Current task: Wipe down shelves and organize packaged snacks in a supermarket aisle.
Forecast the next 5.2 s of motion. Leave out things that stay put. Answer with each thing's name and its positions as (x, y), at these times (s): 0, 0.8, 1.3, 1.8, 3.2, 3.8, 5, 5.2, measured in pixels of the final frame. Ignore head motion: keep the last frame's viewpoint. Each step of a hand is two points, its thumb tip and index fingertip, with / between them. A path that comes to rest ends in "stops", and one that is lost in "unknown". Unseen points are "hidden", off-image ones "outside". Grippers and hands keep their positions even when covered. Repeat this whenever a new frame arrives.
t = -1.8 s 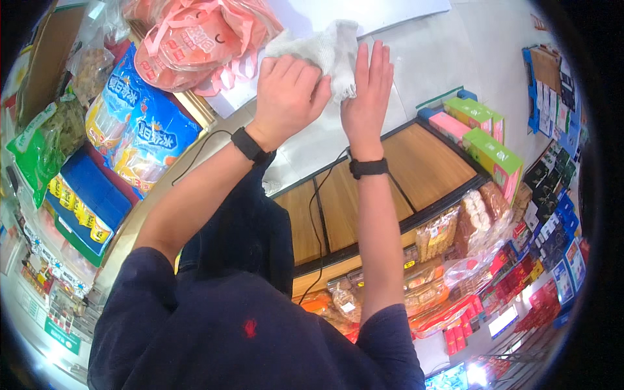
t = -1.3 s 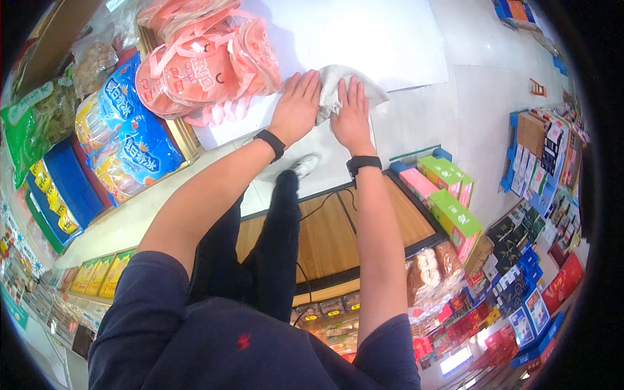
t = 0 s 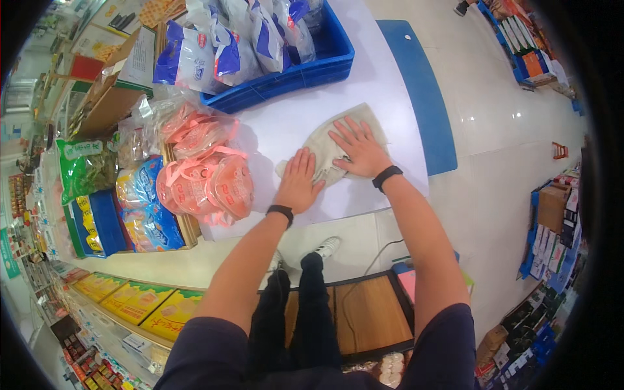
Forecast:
light gray cleaning cloth: (331, 146) (333, 133) (337, 130) (338, 119) (366, 87) (388, 153) (312, 120) (308, 117)
left hand: (321, 180)/(310, 153) (327, 162)/(318, 131) (331, 163)/(322, 131) (332, 146)/(321, 116) (370, 108)/(349, 84) (383, 179)/(375, 149) (308, 141)/(298, 108) (304, 134)/(296, 103)
right hand: (336, 161)/(332, 132) (339, 135)/(337, 112) (339, 132)/(337, 107) (338, 124)/(339, 99) (362, 87)/(364, 67) (385, 155)/(395, 134) (307, 123)/(320, 99) (306, 116)/(319, 93)

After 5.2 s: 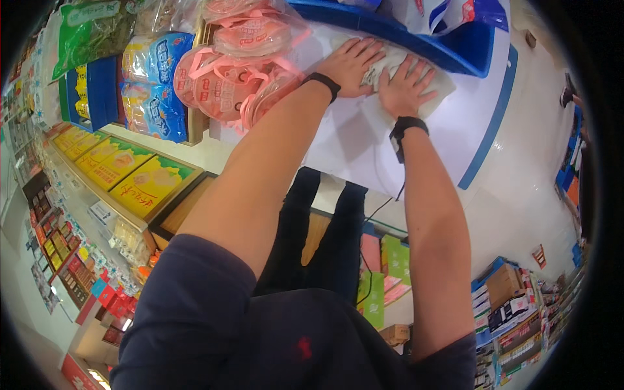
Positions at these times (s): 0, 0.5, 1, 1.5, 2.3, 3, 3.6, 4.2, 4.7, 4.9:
light gray cleaning cloth: (385, 70) (385, 65) (380, 99) (387, 77) (353, 153) (368, 95) (385, 69) (458, 101) (440, 138) (411, 169)
left hand: (372, 85)/(384, 50) (372, 81)/(379, 45) (384, 91)/(365, 105) (393, 66)/(374, 81) (353, 149)/(339, 162) (368, 98)/(357, 102) (382, 60)/(368, 73) (463, 88)/(446, 105) (448, 132)/(427, 145) (417, 165)/(398, 177)
right hand: (384, 67)/(410, 54) (382, 62)/(408, 48) (388, 100)/(388, 107) (399, 61)/(391, 76) (364, 141)/(355, 158) (378, 91)/(374, 107) (387, 51)/(381, 66) (468, 84)/(462, 98) (452, 128)/(441, 143) (423, 161)/(411, 176)

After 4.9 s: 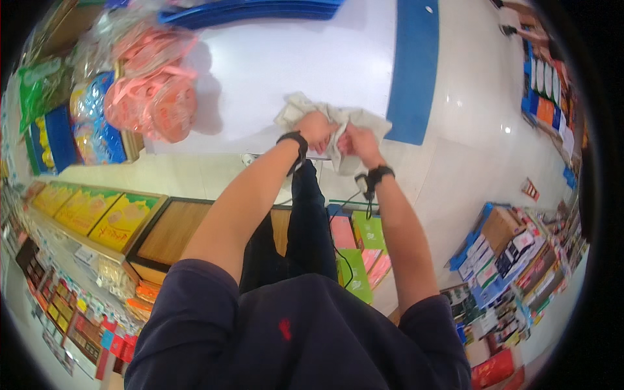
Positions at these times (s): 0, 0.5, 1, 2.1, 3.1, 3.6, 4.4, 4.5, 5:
light gray cleaning cloth: (337, 128) (261, 99) (255, 46) (303, 110) (213, 146) (194, 186) (139, 152) (132, 155) (104, 155)
left hand: (341, 121)/(325, 140) (261, 88)/(255, 111) (250, 26)/(247, 44) (301, 106)/(300, 125) (201, 147)/(211, 155) (198, 203)/(204, 198) (134, 165)/(145, 170) (128, 168)/(138, 173) (102, 166)/(111, 171)
right hand: (348, 117)/(342, 136) (269, 88)/(269, 108) (259, 31)/(256, 45) (317, 108)/(318, 125) (213, 135)/(221, 148) (202, 188)/(213, 194) (136, 143)/(132, 118) (129, 147)/(125, 122) (99, 150)/(91, 128)

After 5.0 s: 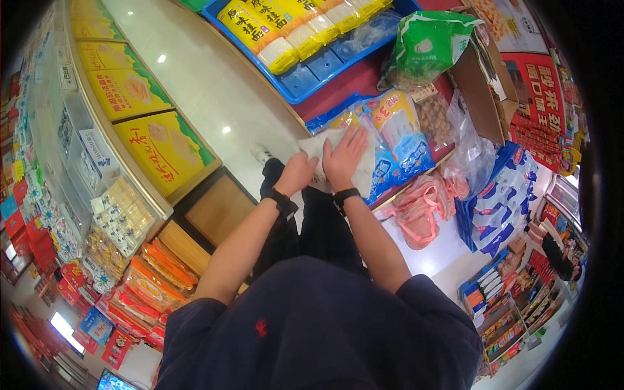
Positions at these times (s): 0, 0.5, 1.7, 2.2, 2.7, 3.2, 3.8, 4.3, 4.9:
light gray cleaning cloth: (336, 158) (307, 156) (252, 36) (259, 42) (231, 10) outside outside outside outside
left hand: (316, 156)/(307, 163) (296, 160)/(302, 161) (221, 36)/(208, 47) (221, 36)/(220, 38) outside outside outside outside unknown
right hand: (328, 137)/(357, 122) (326, 139)/(345, 124) (232, 33)/(246, 26) (244, 43)/(265, 36) (230, 6)/outside outside outside outside unknown

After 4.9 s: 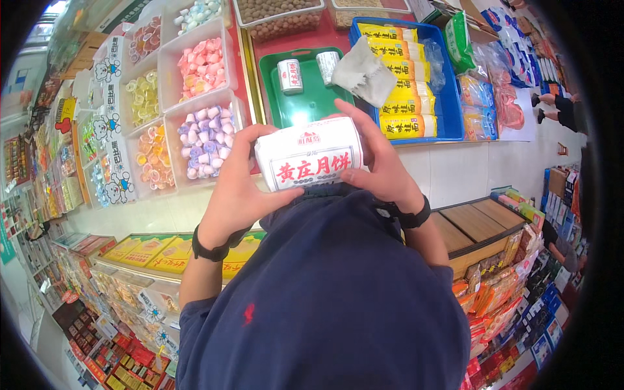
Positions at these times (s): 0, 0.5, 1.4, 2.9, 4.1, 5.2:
white mooncake roll with red lettering: (308, 154) (283, 185) (290, 206) (291, 214) (281, 193) (320, 155)
left hand: (299, 189)/(274, 128) (288, 217)/(246, 121) (301, 246)/(250, 106) (303, 227)/(276, 166) (289, 209)/(268, 154) (316, 166)/(304, 128)
right hand: (339, 175)/(340, 100) (329, 213)/(345, 125) (327, 226)/(354, 150) (328, 221)/(341, 139) (308, 214)/(315, 148) (338, 147)/(347, 130)

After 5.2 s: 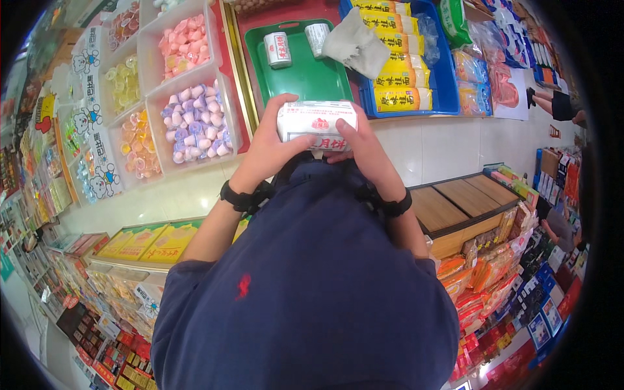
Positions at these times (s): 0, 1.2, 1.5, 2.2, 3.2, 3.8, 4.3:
light gray cleaning cloth: (356, 44) (356, 44) (356, 44) (348, 43) (320, 168) (268, 172) (212, 148)
white mooncake roll with red lettering: (318, 126) (294, 56) (294, 48) stops
left hand: (313, 138)/(297, 98) (288, 58)/(286, 60) (289, 50)/(286, 52) (297, 71)/(301, 73) (312, 176)/(308, 133) (263, 181)/(257, 156) (221, 181)/(218, 168)
right hand: (335, 117)/(343, 99) (352, 83)/(350, 78) (375, 87)/(371, 81) (353, 68)/(352, 47) (343, 170)/(337, 162) (280, 165)/(278, 161) (235, 169)/(219, 151)

